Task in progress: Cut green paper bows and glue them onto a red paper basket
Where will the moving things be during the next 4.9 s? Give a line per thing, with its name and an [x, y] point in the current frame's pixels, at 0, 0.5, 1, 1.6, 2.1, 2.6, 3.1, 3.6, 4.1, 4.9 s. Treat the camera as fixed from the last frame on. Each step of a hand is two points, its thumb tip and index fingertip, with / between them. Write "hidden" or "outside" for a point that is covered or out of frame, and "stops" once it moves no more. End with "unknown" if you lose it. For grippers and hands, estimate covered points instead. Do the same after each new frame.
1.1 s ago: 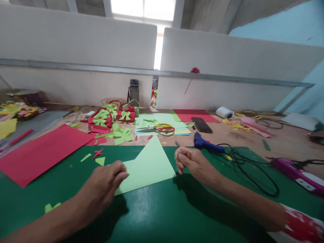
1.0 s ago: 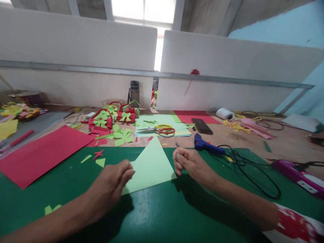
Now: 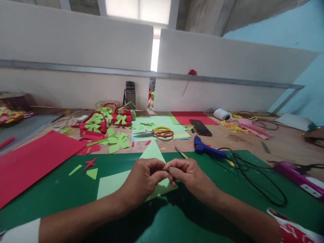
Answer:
large light green paper sheet: [152, 155] [152, 155] [152, 155] [152, 182] [154, 184] [153, 185] [156, 185] [150, 174] stops
yellow utility knife: [183, 154] [183, 154] [190, 161] [184, 160] [184, 160] [183, 164] [185, 176] [182, 175] [181, 176] [175, 180]
left hand: [165, 173]/[167, 178] [158, 171]/[155, 182] [131, 142]/[129, 146] [149, 169]/[143, 166] [147, 174]/[146, 174] [147, 175]/[147, 171] [156, 170]/[158, 169] [148, 162]/[151, 161] [150, 162]/[155, 163] [151, 161]/[155, 166]
right hand: [166, 168]/[164, 174] [172, 175]/[163, 175] [195, 168]/[193, 161] [188, 161]/[181, 159] [189, 161]/[181, 158] [189, 164]/[183, 165] [192, 173]/[186, 177] [188, 175]/[182, 178] [188, 175]/[182, 180] [184, 180]/[177, 184]

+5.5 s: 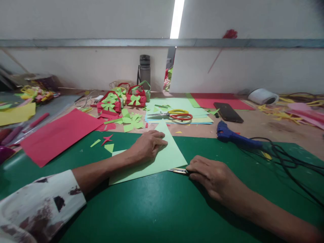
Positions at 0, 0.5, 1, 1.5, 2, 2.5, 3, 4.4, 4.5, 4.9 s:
light green paper strip: hidden hidden hidden hidden hidden [118, 168] [118, 177] [104, 113] [105, 118] [105, 126]
yellow utility knife: [182, 171] [168, 176] [152, 179] [134, 183] [121, 198] [201, 136] [203, 138] [202, 139] [202, 138] [214, 144]
right hand: [192, 172]/[189, 177] [177, 175]/[174, 181] [162, 179]/[159, 184] [147, 182]/[144, 187] [140, 193]/[136, 197] [204, 139]/[198, 136] [208, 140]/[203, 134] [206, 142]/[204, 136] [206, 142]/[204, 135] [190, 157]/[188, 153]

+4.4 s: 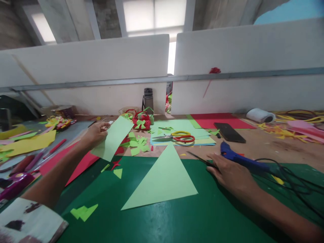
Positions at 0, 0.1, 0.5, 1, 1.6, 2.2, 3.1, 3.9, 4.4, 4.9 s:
large light green paper sheet: [163, 181] [163, 181] [164, 182] [170, 175] [172, 176] [172, 174] [170, 171] [169, 194] [167, 202] [167, 203]
light green paper strip: [114, 138] [114, 143] [114, 150] stops
yellow utility knife: [205, 161] [205, 161] [216, 168] stops
left hand: [108, 134]/[112, 128] [107, 138]/[112, 131] [133, 151]/[134, 145] [177, 207]/[168, 195] [164, 193]/[165, 199] [175, 204]/[167, 200] [180, 221]/[168, 203] [172, 187]/[167, 190] [175, 192]/[171, 192] [175, 192]/[171, 194]
right hand: [210, 165]/[208, 158] [210, 165]/[207, 158] [195, 182]/[193, 177] [197, 186]/[198, 194] [206, 187]/[205, 192] [205, 186]/[205, 192] [200, 191]/[195, 193] [180, 178]/[183, 188] stops

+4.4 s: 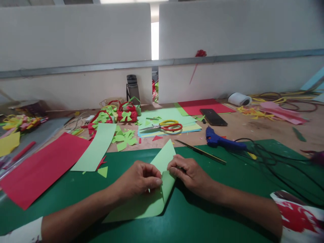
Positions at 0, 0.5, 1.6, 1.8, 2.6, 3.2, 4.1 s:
large light green paper sheet: [158, 190] [157, 191] [161, 172] [161, 172] [161, 171] [161, 170] [157, 171]
left hand: [163, 183]/[160, 183] [163, 183]/[160, 185] [161, 193]/[158, 177] [160, 192]/[158, 177] [159, 192]/[157, 181] [161, 188]/[156, 187] [145, 163]/[137, 167]
right hand: [169, 168]/[171, 176] [169, 167]/[172, 176] [179, 153]/[179, 160] [179, 153]/[180, 161] [179, 153]/[180, 161] [179, 154]/[179, 162] [188, 169]/[185, 179]

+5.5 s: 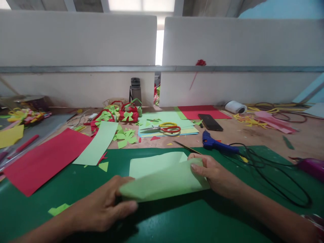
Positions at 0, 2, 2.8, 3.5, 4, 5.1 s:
large light green paper sheet: [165, 179] [159, 185] [159, 184] [160, 182] [161, 181] [161, 184]
left hand: [132, 202]/[138, 201] [128, 167]/[125, 173] [121, 166]/[123, 170] [134, 181]/[131, 195] [133, 177]/[130, 184] [129, 179]/[130, 174]

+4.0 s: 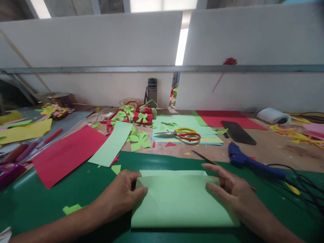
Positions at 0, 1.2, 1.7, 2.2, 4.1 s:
large light green paper sheet: [178, 200] [178, 204] [192, 205] [187, 203] [187, 200]
left hand: [147, 190]/[142, 197] [141, 190]/[143, 183] outside/[189, 196] [191, 241]/[188, 194] [186, 224]/[183, 185]
right hand: [204, 180]/[200, 167] [199, 188]/[192, 171] [199, 188]/[191, 172] [198, 184]/[194, 174] [198, 176]/[200, 176]

